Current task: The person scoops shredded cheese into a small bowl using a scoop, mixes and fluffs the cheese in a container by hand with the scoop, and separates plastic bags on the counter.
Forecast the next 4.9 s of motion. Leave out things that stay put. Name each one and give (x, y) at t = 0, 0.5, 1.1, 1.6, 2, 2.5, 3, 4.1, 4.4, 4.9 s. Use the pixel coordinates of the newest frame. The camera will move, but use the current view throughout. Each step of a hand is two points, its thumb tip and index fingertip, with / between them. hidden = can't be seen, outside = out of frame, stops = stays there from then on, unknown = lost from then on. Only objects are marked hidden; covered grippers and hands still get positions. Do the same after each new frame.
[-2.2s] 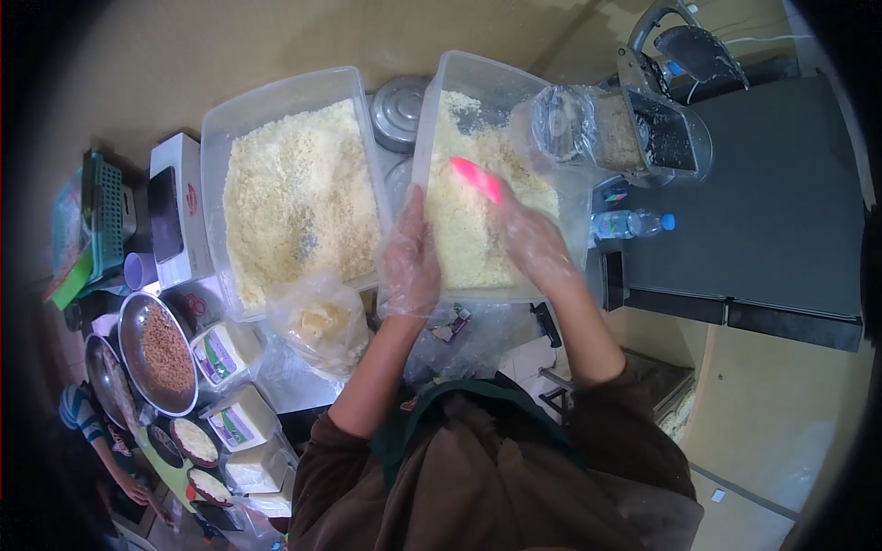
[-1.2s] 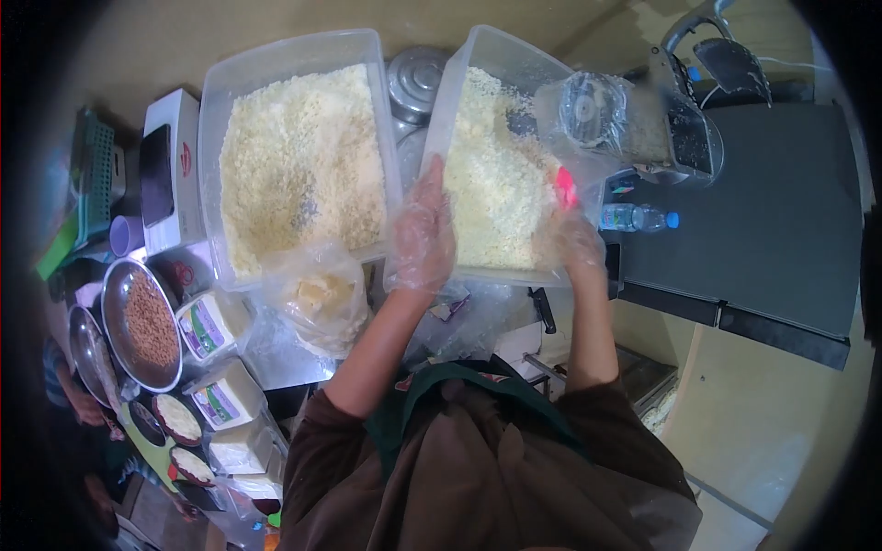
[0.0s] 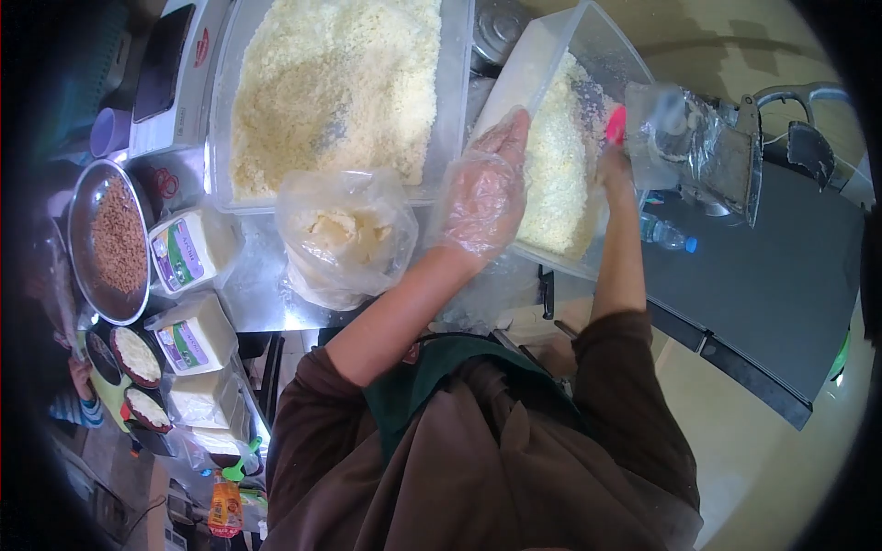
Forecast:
pink plastic scoop: (615, 128) (598, 160) (570, 175) (616, 184) (612, 179) (605, 182) (558, 189) (625, 201) (627, 170) (612, 176)
clear plastic tub of shredded cheese: (568, 145) (576, 153) (573, 154) (580, 163) (588, 168) (579, 166) (579, 166) (569, 154) (585, 113) (565, 107)
left hand: (511, 163)/(525, 113) (514, 158)/(522, 113) (511, 148)/(511, 106) (551, 198)/(540, 180) (566, 207)/(559, 195) (526, 202)/(503, 185) (304, 188)/(281, 149) (511, 113)/(488, 111) (530, 85)/(503, 85) (679, 189)/(654, 154)
right hand: (593, 156)/(600, 151) (597, 180)/(603, 172) (601, 209)/(587, 195) (618, 222)/(632, 201) (614, 220)/(628, 198) (612, 220)/(624, 197) (592, 209)/(587, 201) (630, 249)/(642, 217) (638, 218)/(646, 188) (663, 263)/(692, 225)

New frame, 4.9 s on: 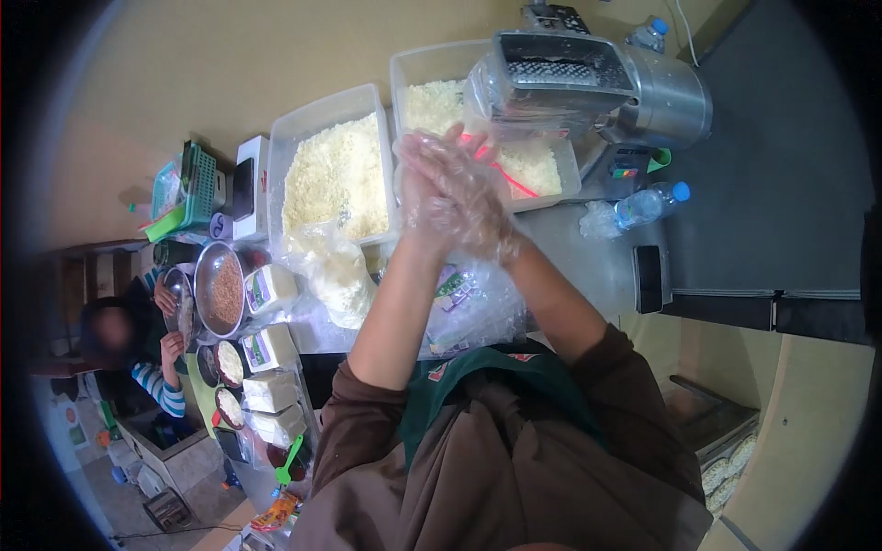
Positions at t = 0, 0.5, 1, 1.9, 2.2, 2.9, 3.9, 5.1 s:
left hand: (411, 133)/(445, 125) (493, 229)/(483, 186) (483, 302)/(484, 294) (471, 316)/(468, 309) (461, 316)/(457, 311) (479, 316)/(476, 314) (482, 312)/(482, 315) (424, 300)/(416, 290)
right hand: (436, 185)/(426, 143) (506, 197)/(508, 155) (516, 326)/(481, 303) (540, 291)/(490, 289) (556, 282)/(507, 284) (540, 291)/(496, 289) (557, 265)/(510, 265) (502, 284)/(493, 274)

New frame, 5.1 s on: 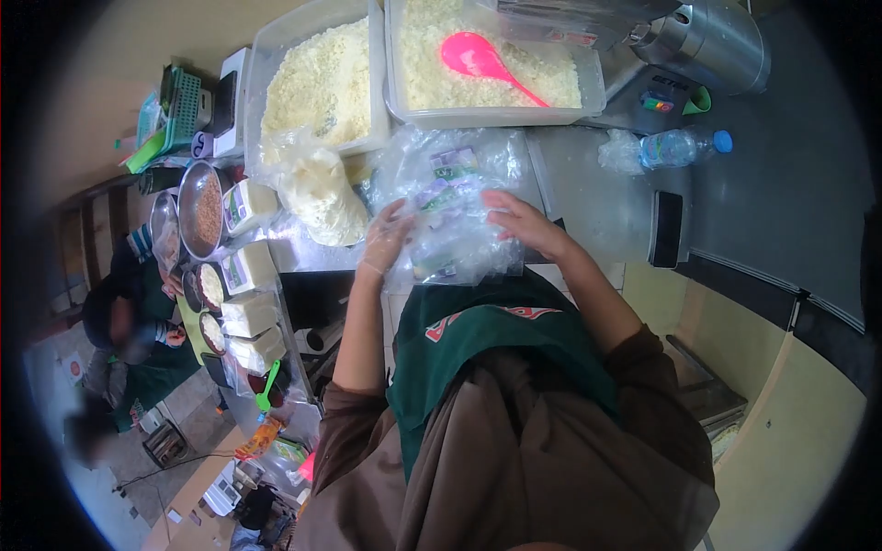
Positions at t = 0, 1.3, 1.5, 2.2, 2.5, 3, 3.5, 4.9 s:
left hand: (409, 217)/(403, 204) (420, 237)/(472, 223) (403, 234)/(456, 213) (371, 227)/(415, 192) (393, 229)/(432, 192) (385, 231)/(427, 188) (437, 233)/(438, 212) (342, 254)/(324, 229)
right hand: (500, 206)/(491, 193) (493, 200)/(494, 202) (492, 203)/(490, 215) (491, 188)/(486, 201) (458, 212)/(455, 217) (468, 223)/(464, 230) (449, 227)/(448, 220) (430, 171)/(419, 147)

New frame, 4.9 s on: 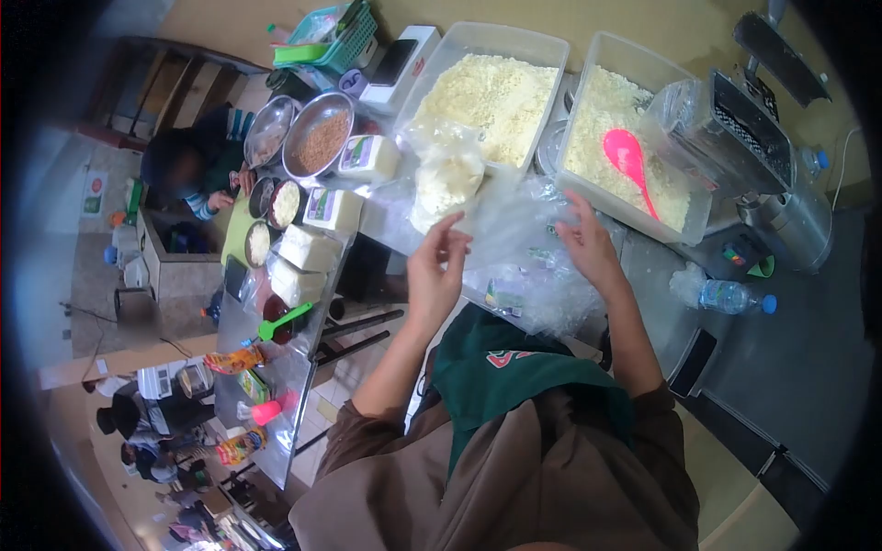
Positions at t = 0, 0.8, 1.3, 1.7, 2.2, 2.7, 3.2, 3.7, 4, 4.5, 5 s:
left hand: (464, 247)/(461, 218) (532, 322)/(535, 308) (422, 406)/(433, 408) (404, 430)/(416, 428) (399, 455)/(408, 451) (330, 429)/(328, 420) (333, 438)/(338, 431) (388, 403)/(393, 394) (391, 423)/(397, 414) (399, 427)/(405, 418) (394, 431)/(401, 422)
right hand: (562, 225)/(562, 202) (589, 253)/(590, 238) (638, 245)/(645, 226) (437, 317)/(441, 302) (435, 325)/(447, 319) (358, 368)/(363, 364) (375, 412)/(378, 412) (349, 437)/(349, 438) (362, 449)/(361, 447) (353, 448)/(358, 442) (481, 296)/(488, 300)

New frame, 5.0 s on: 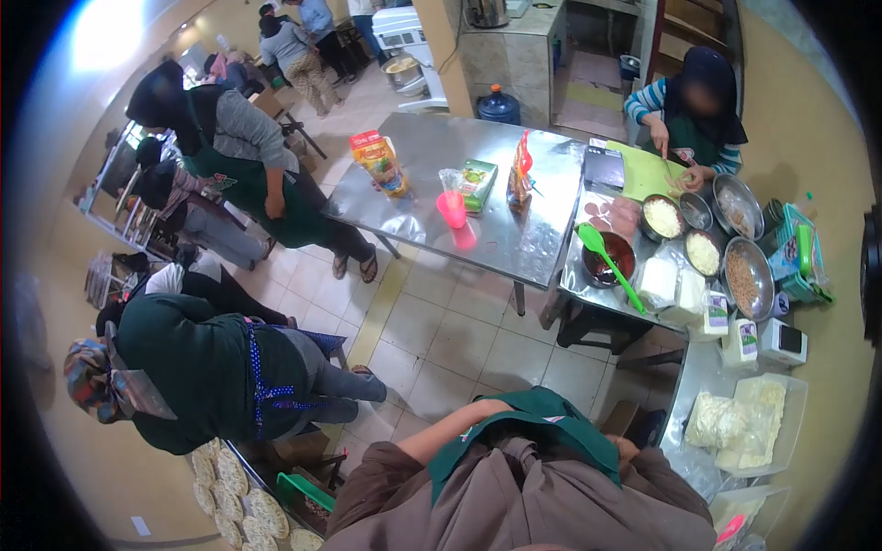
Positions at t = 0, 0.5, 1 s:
white tissue: hidden (506, 378) (514, 314)
left hand: (520, 423)/(518, 418) (492, 377)/(501, 366) (453, 329)/(479, 317)
right hand: (610, 437)/(603, 440) (591, 357)/(591, 346) (541, 313)/(531, 306)

